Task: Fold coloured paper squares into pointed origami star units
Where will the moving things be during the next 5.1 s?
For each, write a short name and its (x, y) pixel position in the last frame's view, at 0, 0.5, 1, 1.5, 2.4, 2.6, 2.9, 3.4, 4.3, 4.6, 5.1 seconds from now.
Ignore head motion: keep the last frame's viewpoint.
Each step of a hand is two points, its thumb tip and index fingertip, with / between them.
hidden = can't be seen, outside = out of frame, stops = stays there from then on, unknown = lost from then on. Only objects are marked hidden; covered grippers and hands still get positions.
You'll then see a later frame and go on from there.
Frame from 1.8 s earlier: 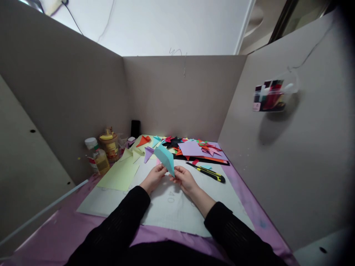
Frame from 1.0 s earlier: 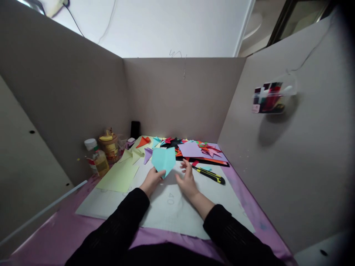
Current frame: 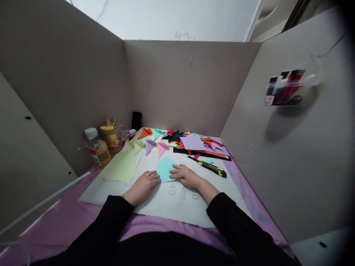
left hand: (156, 183)/(164, 182) (160, 185)/(162, 188) (161, 177)/(161, 181) (160, 177)/(160, 181) (162, 178)/(165, 176) (163, 179)/(169, 178) (162, 180)/(167, 176) (159, 181)/(161, 184) (157, 188)/(162, 190) (163, 181)/(162, 185) (163, 180)/(163, 184)
right hand: (177, 178)/(169, 179) (175, 173)/(173, 175) (174, 168)/(174, 172) (173, 166)/(176, 169) (172, 166)/(176, 169) (173, 166)/(176, 168) (171, 168)/(173, 167) (176, 178)/(176, 178) (175, 175)/(174, 176) (173, 168)/(173, 172) (172, 167)/(174, 169)

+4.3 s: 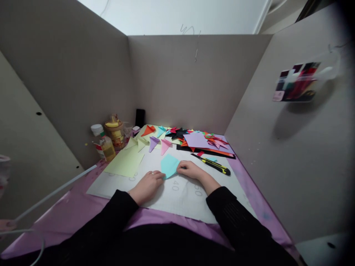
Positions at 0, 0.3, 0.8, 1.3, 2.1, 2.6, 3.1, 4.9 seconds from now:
left hand: (161, 183)/(165, 185) (167, 176)/(166, 180) (166, 175)/(166, 180) (164, 171)/(164, 174) (161, 173)/(162, 175) (155, 177)/(162, 176) unknown
right hand: (178, 171)/(177, 172) (176, 165)/(176, 168) (176, 164)/(177, 166) (178, 168)/(176, 168) (176, 171)/(176, 173) (176, 171)/(177, 172) (175, 163)/(176, 166) (173, 164)/(172, 165)

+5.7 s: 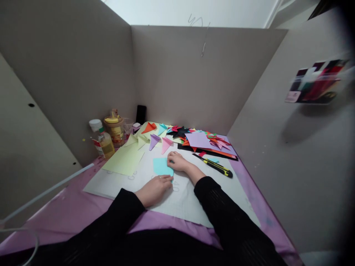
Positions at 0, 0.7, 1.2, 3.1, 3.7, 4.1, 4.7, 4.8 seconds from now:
right hand: (168, 164)/(168, 165) (168, 163)/(168, 163) (167, 163)/(168, 163) (168, 163)/(168, 161) (172, 157)/(171, 156) (179, 181)/(173, 179) (179, 167)/(174, 165) (179, 162)/(174, 160)

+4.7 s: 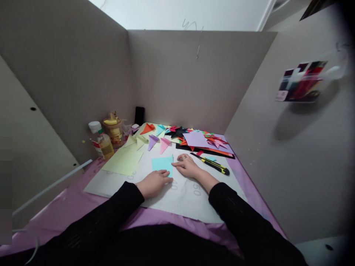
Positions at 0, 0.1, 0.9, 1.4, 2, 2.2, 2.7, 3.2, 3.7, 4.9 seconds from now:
left hand: (165, 183)/(173, 181) (164, 183)/(173, 181) (165, 193)/(174, 187) (154, 170)/(160, 168) (161, 172)/(161, 173) (163, 169)/(161, 169) (167, 168)/(164, 166) stops
right hand: (177, 167)/(172, 164) (177, 162)/(172, 159) (176, 175)/(169, 174) (176, 176)/(169, 175) (172, 185)/(168, 184) (173, 184)/(169, 184) (174, 180)/(168, 177) (174, 183)/(167, 181) (174, 184)/(170, 185) (173, 186)/(169, 185)

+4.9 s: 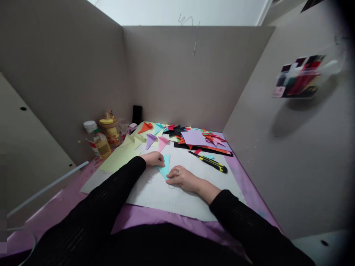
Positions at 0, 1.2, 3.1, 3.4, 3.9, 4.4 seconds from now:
left hand: (165, 166)/(161, 165) (155, 156)/(152, 151) (159, 174)/(161, 164) unknown
right hand: (170, 185)/(167, 184) (173, 189)/(165, 183) (177, 186)/(172, 187) (178, 180)/(169, 179) (175, 182)/(169, 184) (168, 163)/(167, 160)

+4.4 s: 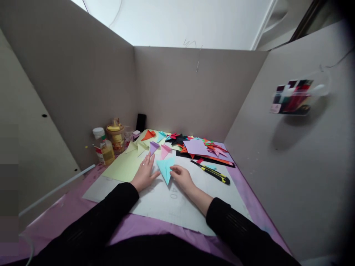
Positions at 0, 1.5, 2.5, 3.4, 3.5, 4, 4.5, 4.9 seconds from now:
light blue folded origami paper: (166, 169) (161, 161) (169, 161) (167, 161) (167, 161) (167, 161) (170, 164) (168, 162)
left hand: (160, 172)/(155, 155) (170, 169)/(168, 168) (172, 170)/(171, 168) (173, 170)/(173, 167) (173, 170)/(172, 166) stops
right hand: (171, 172)/(170, 169) (173, 173)/(174, 172) (175, 171)/(174, 172) (174, 170)/(178, 166) (173, 171)/(178, 166) (172, 172)/(176, 169) (174, 168)/(177, 174) (174, 168)/(175, 174)

